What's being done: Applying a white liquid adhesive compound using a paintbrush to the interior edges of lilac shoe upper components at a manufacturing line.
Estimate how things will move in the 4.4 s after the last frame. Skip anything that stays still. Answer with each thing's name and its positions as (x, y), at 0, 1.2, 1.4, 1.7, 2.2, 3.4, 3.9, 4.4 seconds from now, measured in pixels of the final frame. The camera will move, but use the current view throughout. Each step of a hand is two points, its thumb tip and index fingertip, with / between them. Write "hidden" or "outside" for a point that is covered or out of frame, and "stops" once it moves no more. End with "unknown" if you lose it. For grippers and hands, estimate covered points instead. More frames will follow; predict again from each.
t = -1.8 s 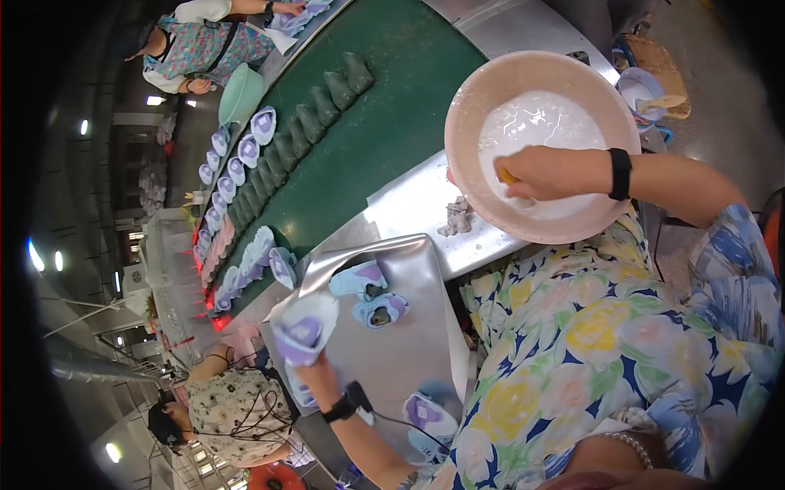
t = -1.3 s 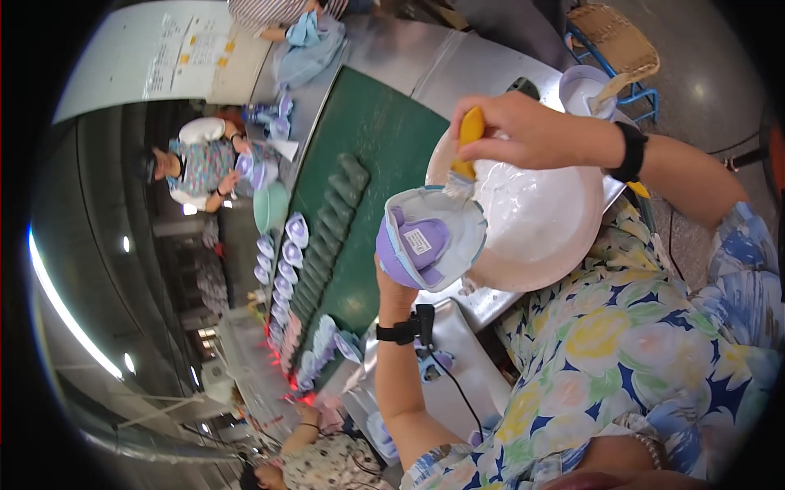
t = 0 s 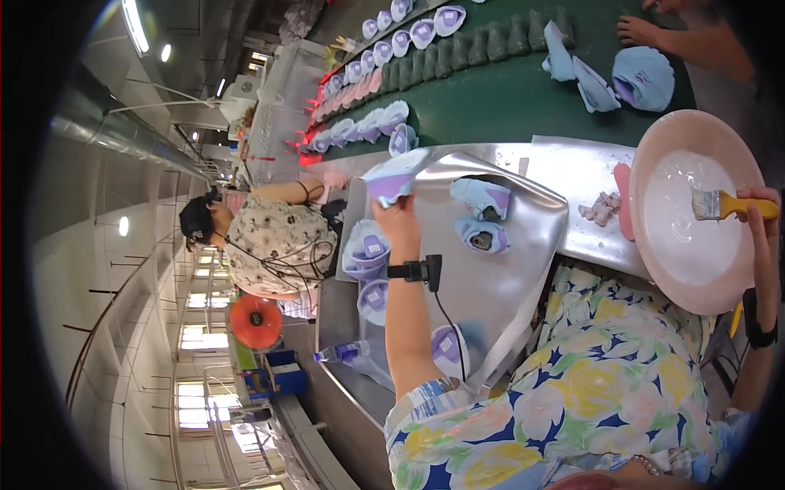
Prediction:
yellow-handled paintbrush: (734, 206) (731, 230) (730, 230) (754, 243) (777, 279) (760, 280) (725, 243) (669, 202)
lilac and blue shoe upper: (395, 176) (395, 202) stops
blue shoe on a last: (481, 196) (490, 230) (466, 209) (570, 100) (727, 136) (698, 85) stops
blue shoe on a last: (482, 235) (482, 235) (482, 235) (482, 235) hidden (684, 61) (710, 107) (710, 107)
left hand: (398, 190)/(385, 179) (488, 249)/(486, 213) (471, 216)/(471, 195) (550, 66)/(572, 72) (733, 119)/(729, 119) (670, 79)/(669, 65) (611, 68)/(602, 39) (348, 254)/(342, 279)
right hand: (753, 209)/(753, 194) (749, 225)/(746, 218) (749, 228)/(747, 219) (762, 251)/(767, 239) unknown

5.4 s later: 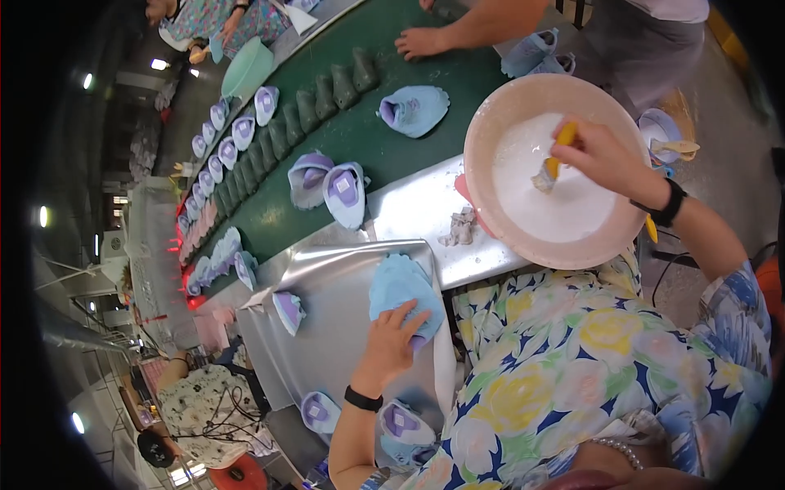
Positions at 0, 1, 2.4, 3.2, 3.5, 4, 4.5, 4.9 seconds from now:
yellow-handled paintbrush: (556, 156) (563, 182) (539, 188) (607, 89) (592, 108) (579, 114) (575, 125) (521, 154)
stack of blue shoe uppers: (405, 298) (414, 314) stops
lilac and blue shoe upper: (345, 194) (338, 205) (448, 211) stops
lilac and blue shoe upper: (309, 179) (309, 179) (341, 188) (489, 122) (475, 123) (487, 126) (483, 124) (489, 171)
left hand: (409, 335)/(422, 311) (333, 210)/(323, 208) (330, 186)/(322, 178) (482, 122)/(463, 92) (456, 126)/(434, 103) (471, 131)/(443, 101) (463, 121)/(442, 93) (485, 147)/(484, 133)
right hand: (556, 154)/(558, 144) (570, 182)/(568, 171) (541, 199)/(540, 186) (604, 87)/(608, 89) (592, 102)/(598, 109) (580, 104)/(580, 111) (577, 117)/(583, 120) (551, 163)/(534, 155)

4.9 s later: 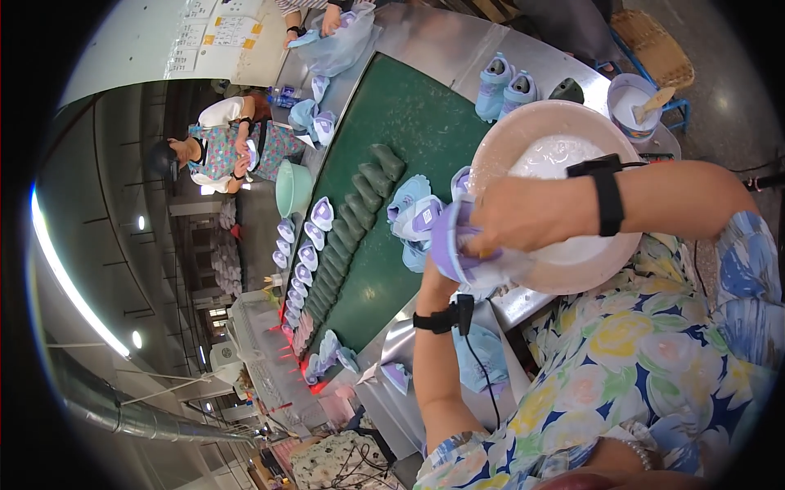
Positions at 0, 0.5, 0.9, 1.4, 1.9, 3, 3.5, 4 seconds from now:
yellow-handled paintbrush: (472, 241) (451, 250) (478, 185) (494, 178) (539, 179) (518, 234) (515, 156) (520, 172)
lilac and blue shoe upper: (472, 249) (495, 269) (464, 254) (375, 288) (339, 328) stops
lilac and blue shoe upper: (421, 217) (421, 217) (421, 217) (421, 217) (421, 217) (439, 222) (463, 240) (460, 213)
left hand: (461, 232)/(464, 212) (476, 257)/(473, 222) (433, 248)/(448, 223) (382, 291)/(376, 285) (357, 300)/(364, 303) (426, 233)/(428, 213) (440, 235)/(441, 217) (441, 224)/(433, 211)
right hand: (500, 234)/(485, 235) (462, 269)/(450, 251) (481, 206)/(478, 188) (502, 160)/(494, 156) (541, 160)/(537, 155) (527, 240)/(524, 229) (519, 164)/(522, 147) (511, 165)/(527, 165)

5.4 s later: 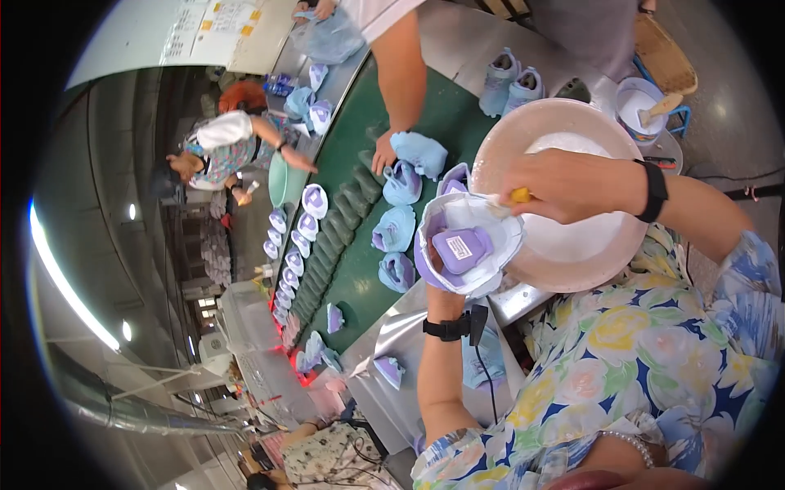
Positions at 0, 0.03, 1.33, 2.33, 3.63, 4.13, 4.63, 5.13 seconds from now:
yellow-handled paintbrush: (515, 197) (517, 201) (511, 201) (522, 132) (489, 178) (508, 198) (504, 183) (534, 187)
lilac and blue shoe upper: (467, 244) (465, 246) (327, 306) stops
lilac and blue shoe upper: (396, 272) (396, 272) (400, 279) (462, 227) (484, 242) (470, 243) (439, 240) (331, 302)
left hand: (449, 236)/(466, 210) (448, 241)/(463, 214) (401, 274)/(391, 264) (445, 227)/(437, 207) (458, 232)/(481, 217) (428, 237)/(438, 213) (415, 249)/(403, 228) (342, 304)/(344, 300)
right hand: (517, 211)/(510, 197) (519, 212)/(511, 198) (516, 199)/(517, 190) (522, 134)/(530, 119) (494, 198)/(492, 179) (518, 216)/(514, 200) (500, 177)/(505, 164) (531, 166)/(532, 159)

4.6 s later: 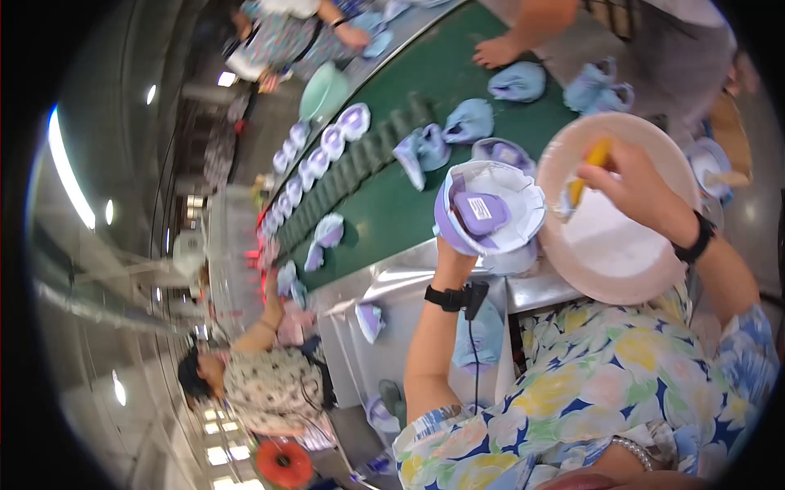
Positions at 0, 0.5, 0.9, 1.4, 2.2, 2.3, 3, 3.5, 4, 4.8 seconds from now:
yellow-handled paintbrush: (583, 178) (597, 195) (624, 194) (639, 202) (609, 208) (597, 215) (613, 145) (598, 180) (591, 192) (599, 186)
lilac and blue shoe upper: (488, 208) (330, 236) stops
lilac and blue shoe upper: (410, 160) (410, 160) (411, 155) (505, 229) (315, 258) (358, 230) (503, 206) (498, 188) (514, 246) (522, 229)
left hand: (460, 208)/(453, 184) (342, 243)/(344, 240) (403, 175)/(394, 162) (483, 223)/(486, 208) (311, 280)/(309, 272) (339, 258)/(340, 248) (497, 197)/(490, 166) (487, 195)/(467, 167) (508, 214)/(521, 203) (488, 207)/(499, 189)
right hand: (583, 171)/(589, 162) (604, 175)/(605, 169) (630, 174)/(630, 170) (646, 181)/(644, 176) (602, 198)/(602, 191) (591, 207)/(592, 199) (611, 153)/(615, 136) (600, 168)/(603, 174) (599, 206)/(598, 185) (597, 210)/(598, 190)

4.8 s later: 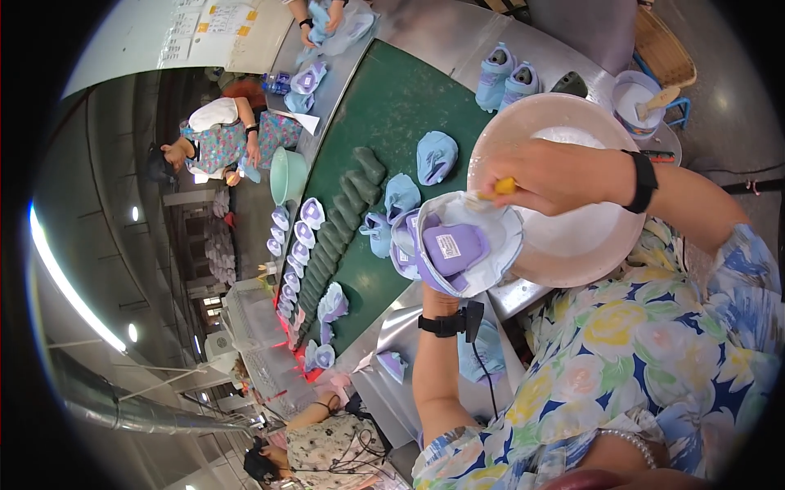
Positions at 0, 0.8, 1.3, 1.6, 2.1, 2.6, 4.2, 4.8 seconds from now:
yellow-handled paintbrush: (497, 190) (500, 188) (536, 189) (531, 175) (550, 187) (519, 154) (494, 185) (514, 188)
lilac and blue shoe upper: (469, 244) (357, 270) (330, 290) (330, 290) (330, 290) (330, 290) (330, 290) hidden
lilac and blue shoe upper: (377, 233) (377, 233) (377, 233) (383, 209) (418, 222) (454, 203) (440, 239) (328, 302)
left hand: (430, 238)/(437, 216) (365, 274)/(361, 270) (366, 249)/(366, 254) (387, 205)/(379, 205) (390, 219)/(404, 206) (441, 225)/(417, 206) (423, 240)/(415, 219) (359, 285)/(361, 283)
right hand: (503, 213)/(498, 193) (498, 167)/(502, 160) (531, 171)/(535, 163) (528, 171)/(536, 163) (551, 198)/(546, 186) (512, 147)/(527, 139) (495, 187)/(493, 171) (525, 175)/(518, 166)

